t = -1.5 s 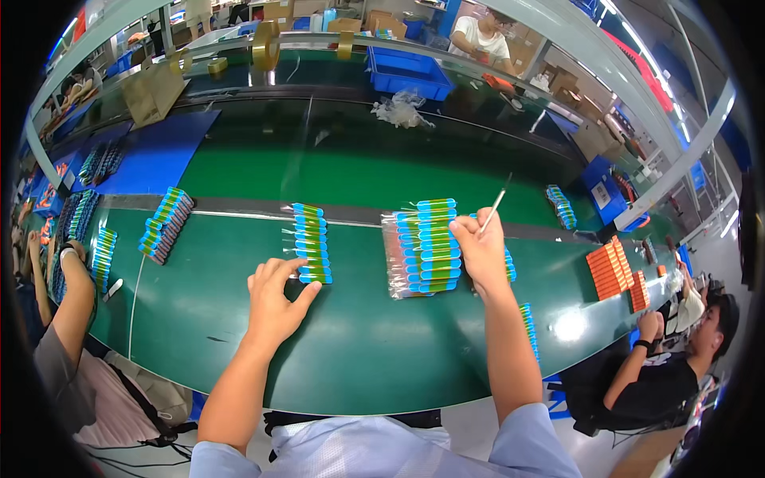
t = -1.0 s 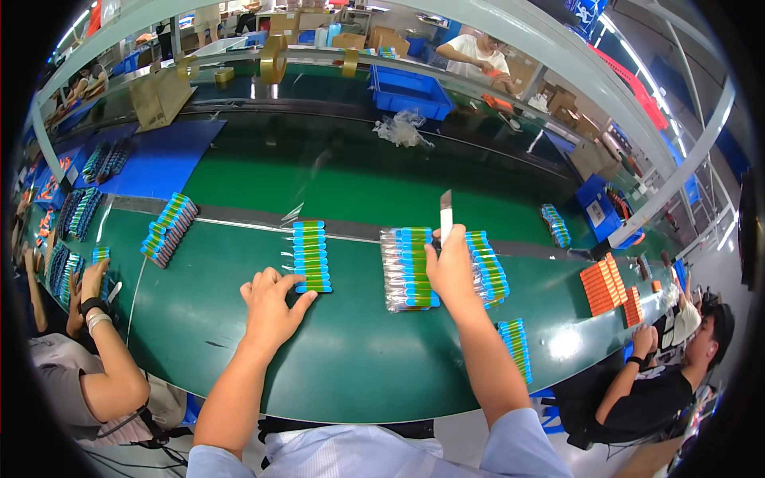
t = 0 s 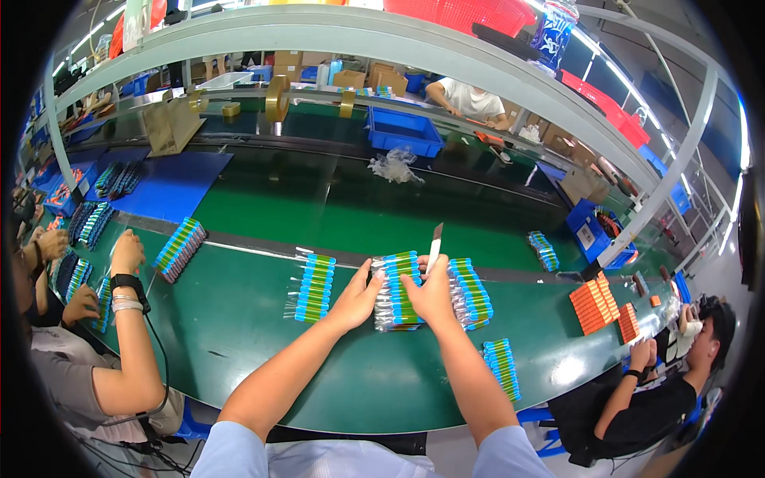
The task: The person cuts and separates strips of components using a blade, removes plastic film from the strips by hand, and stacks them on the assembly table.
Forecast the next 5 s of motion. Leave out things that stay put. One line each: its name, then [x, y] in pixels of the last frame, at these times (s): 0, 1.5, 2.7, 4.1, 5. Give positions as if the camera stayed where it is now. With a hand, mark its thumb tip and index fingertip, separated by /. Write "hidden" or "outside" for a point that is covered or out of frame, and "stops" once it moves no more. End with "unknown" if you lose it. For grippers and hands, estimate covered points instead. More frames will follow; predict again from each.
white-handled blade: [435, 246] [407, 242] [563, 335] [369, 317] [330, 276]
blue-green component strip: [314, 287] [314, 287] [331, 398] [329, 405] [322, 413]
blue-green component strip: [502, 369] [502, 369] [521, 361] [331, 327] [318, 345]
left hand: [382, 273]/[368, 262] [389, 293]/[366, 257] [328, 411]/[328, 385] [330, 415]/[326, 387] [325, 431]/[318, 402]
right hand: [404, 277]/[428, 262] [403, 264]/[419, 257] [531, 365]/[551, 349] [338, 329]/[354, 321] [330, 319]/[339, 300]

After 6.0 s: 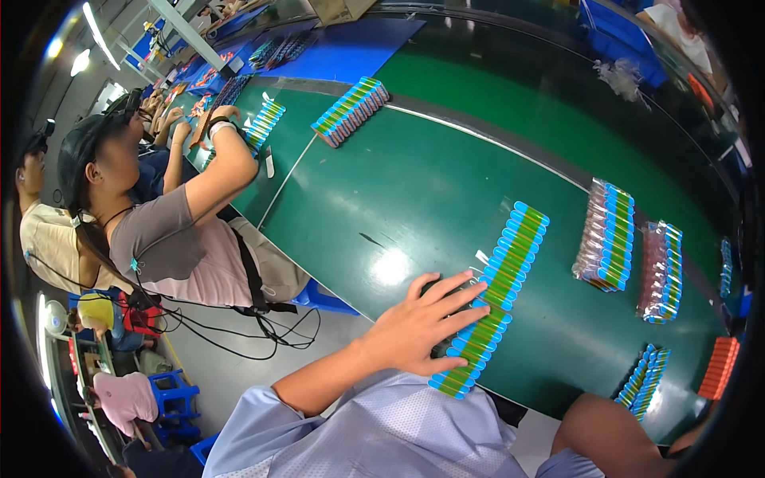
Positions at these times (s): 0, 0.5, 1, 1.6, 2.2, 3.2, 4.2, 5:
white-handled blade: hidden hidden hidden [681, 372] [679, 390] [588, 172] [585, 91] [592, 73]
blue-green component strip: [471, 353] [469, 353] [464, 344] [470, 329] [471, 346] stops
blue-green component strip: [649, 380] [649, 380] [649, 380] [649, 380] [651, 403] [542, 182] [541, 165] [542, 162]
left hand: [466, 362]/[487, 309] [464, 363]/[483, 309] [458, 326]/[462, 285] [470, 322]/[483, 300] [495, 285]/[521, 236] [512, 274]/[532, 233] [511, 273]/[530, 232] [518, 243]/[534, 193]

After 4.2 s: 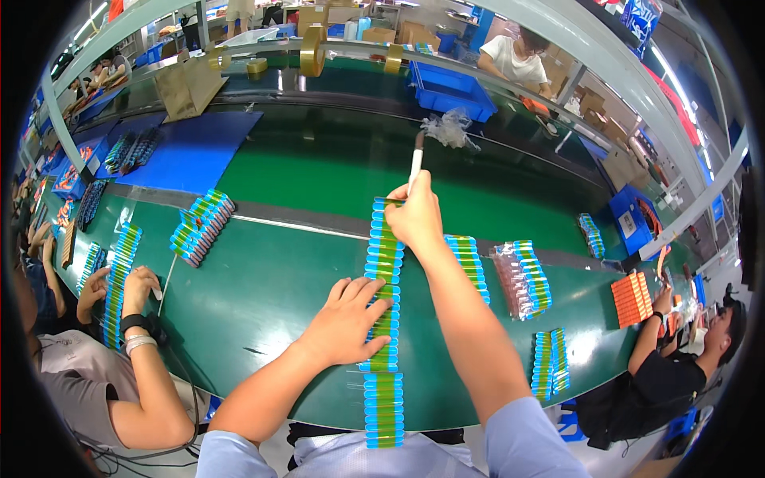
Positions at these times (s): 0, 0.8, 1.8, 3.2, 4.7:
white-handled blade: [416, 160] [420, 156] [448, 385] [383, 389] [527, 357]
blue-green component strip: [384, 409] [384, 409] [375, 413] [387, 409] [458, 393]
left hand: [387, 338]/[391, 300] [384, 314]/[384, 269] [358, 379]/[339, 335] [380, 403]/[374, 366] [445, 378]/[442, 368]
right hand: [394, 202]/[410, 191] [420, 185]/[415, 197] [458, 392]/[456, 383] [399, 396]/[399, 390] [465, 377]/[500, 362]

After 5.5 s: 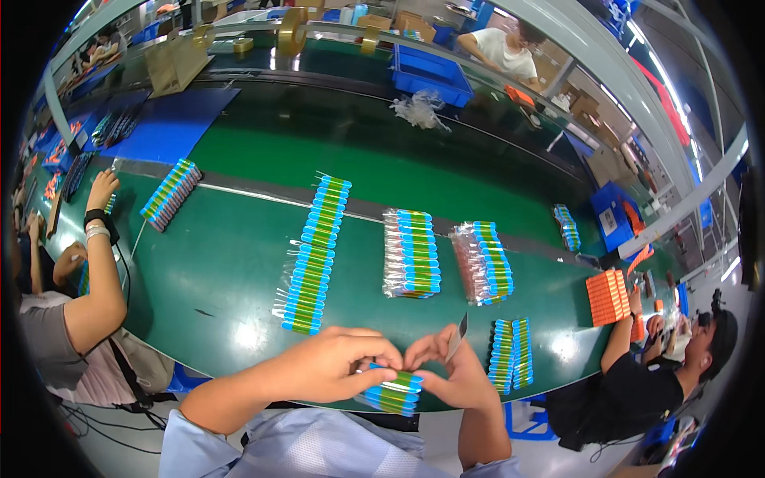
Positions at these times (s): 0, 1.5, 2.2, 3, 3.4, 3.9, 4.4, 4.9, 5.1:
white-handled blade: [457, 339] [536, 348] [566, 300] [459, 198] [457, 196] [521, 256] [613, 316] [582, 343] [534, 336]
blue-green component strip: [393, 390] [457, 370] [495, 326] [418, 347] stops
blue-green component strip: [415, 252] [432, 253] [418, 252] [421, 253] [420, 257] [437, 298] [504, 374] [511, 395] [482, 378]
left hand: [389, 371]/[392, 364] [421, 231]/[421, 225] [405, 222]/[407, 200] [405, 236]/[409, 226] [413, 233]/[414, 188] [412, 233]/[412, 238] [418, 240]/[417, 239] [396, 308]/[377, 297] [386, 328]/[374, 320]
right hand: [415, 372]/[441, 352] [475, 365]/[505, 354] [511, 305]/[537, 302] [438, 230]/[455, 222] [438, 233]/[453, 218] [477, 306]/[507, 278] [535, 348]/[573, 318] [526, 376]/[560, 351] [494, 368]/[523, 348]

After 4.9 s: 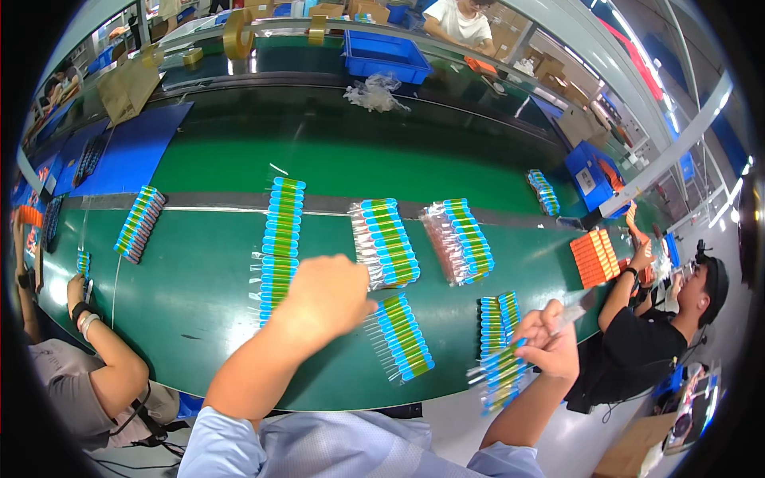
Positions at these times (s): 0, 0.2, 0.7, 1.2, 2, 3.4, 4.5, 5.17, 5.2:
white-handled blade: [571, 314] [521, 311] [431, 316] [484, 281] [409, 192] [408, 187] [444, 189] [490, 318] [488, 322]
blue-green component strip: [403, 337] [403, 338] [328, 384] [400, 315] [381, 242] [378, 244] hidden hidden hidden
blue-green component strip: [504, 374] [474, 360] [419, 363] [416, 375] stops
bunch of blue-green component strips: hidden hidden hidden hidden hidden hidden [392, 246] [395, 275] [397, 278]
left hand: [374, 303]/[354, 294] [369, 323]/[356, 316] [310, 401]/[319, 387] [348, 299]/[370, 272] [351, 225]/[344, 208] [367, 232]/[344, 205] [361, 236]/[359, 205] [389, 292]/[398, 262] [387, 295]/[398, 266]
right hand: [517, 354]/[549, 324] [485, 348]/[511, 324] [411, 337]/[428, 316] [419, 305]/[451, 289] [404, 223]/[418, 210] [390, 217]/[405, 206] [408, 209]/[426, 198] [404, 298]/[449, 294] [403, 300]/[448, 298]

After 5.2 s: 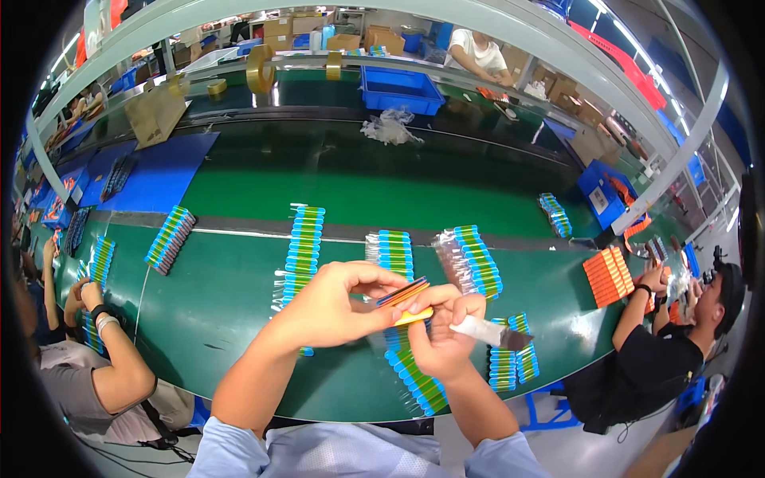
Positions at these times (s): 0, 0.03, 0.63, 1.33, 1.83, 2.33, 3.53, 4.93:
white-handled blade: [490, 333] [488, 337] [574, 385] [531, 307] [499, 303] [487, 297] [448, 226] [464, 224]
bunch of blue-green component strips: [402, 294] [404, 296] [343, 284] [372, 330] [385, 317] [395, 309] [398, 265] [422, 252]
blue-green strip with yellow-orange back: [412, 318] [413, 320] [424, 395] [413, 338] [404, 320] [406, 309] hidden hidden
left hand: [396, 309]/[405, 283] [394, 312]/[405, 286] [288, 241]/[296, 221] [364, 317]/[372, 292] [368, 306]/[384, 292] [393, 344]/[396, 298] [347, 241]/[353, 237] [382, 282]/[374, 248]
right hand: [411, 315]/[451, 311] [410, 318]/[449, 314] [527, 393]/[530, 393] [429, 316]/[479, 304] [413, 311]/[454, 301] [404, 307]/[441, 299] [424, 249]/[434, 240] [435, 241]/[440, 234]

